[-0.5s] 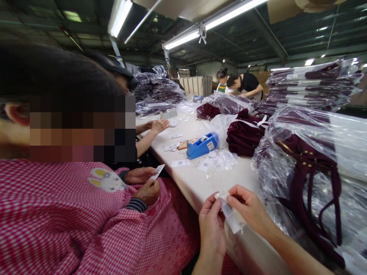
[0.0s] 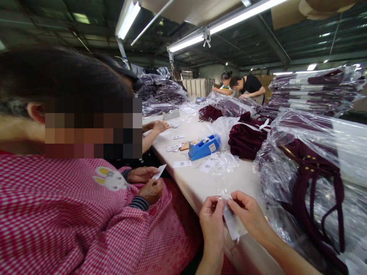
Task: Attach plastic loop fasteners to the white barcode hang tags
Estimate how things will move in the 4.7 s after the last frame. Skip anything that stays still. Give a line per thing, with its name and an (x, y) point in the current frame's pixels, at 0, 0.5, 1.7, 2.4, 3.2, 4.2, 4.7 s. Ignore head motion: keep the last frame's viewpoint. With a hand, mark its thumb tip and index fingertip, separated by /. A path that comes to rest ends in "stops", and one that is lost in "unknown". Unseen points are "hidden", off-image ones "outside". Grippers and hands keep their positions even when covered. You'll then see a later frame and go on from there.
white barcode hang tag with clear plastic: (232, 219) (234, 216) (236, 214) (230, 213) (229, 215) (227, 205) (227, 206)
left hand: (223, 200)/(221, 201) (218, 195)/(220, 197) (225, 198)/(224, 205) (223, 196)/(221, 197) (222, 195)/(215, 189) (213, 204)/(217, 188) (223, 206)/(229, 210)
right hand: (227, 200)/(228, 207) (229, 198)/(230, 205) (230, 198)/(233, 204) (227, 204)/(230, 212) (227, 206)/(230, 213) (236, 200)/(236, 206) (235, 202)/(232, 207)

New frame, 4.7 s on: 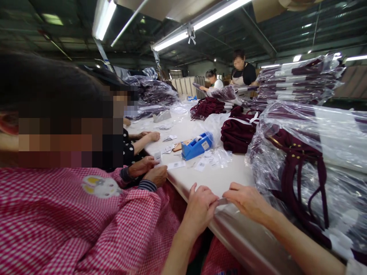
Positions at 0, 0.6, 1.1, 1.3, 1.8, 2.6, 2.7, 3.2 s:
white barcode hang tag with clear plastic: (222, 202) (231, 211) (221, 206) (222, 206) (220, 212) (221, 214) (221, 213) (216, 211)
left hand: (218, 202)/(224, 205) (224, 200)/(222, 194) (212, 198)/(212, 197) (212, 197)/(214, 195) (211, 196)/(207, 195) (211, 197)/(205, 193) (209, 197)/(204, 194) (206, 197)/(207, 194)
right hand: (230, 197)/(227, 202) (232, 206)/(230, 208) (222, 199)/(224, 203) (222, 198)/(224, 202) (222, 201)/(224, 206) (220, 204)/(222, 208) (220, 204)/(222, 208) (220, 210)/(207, 194)

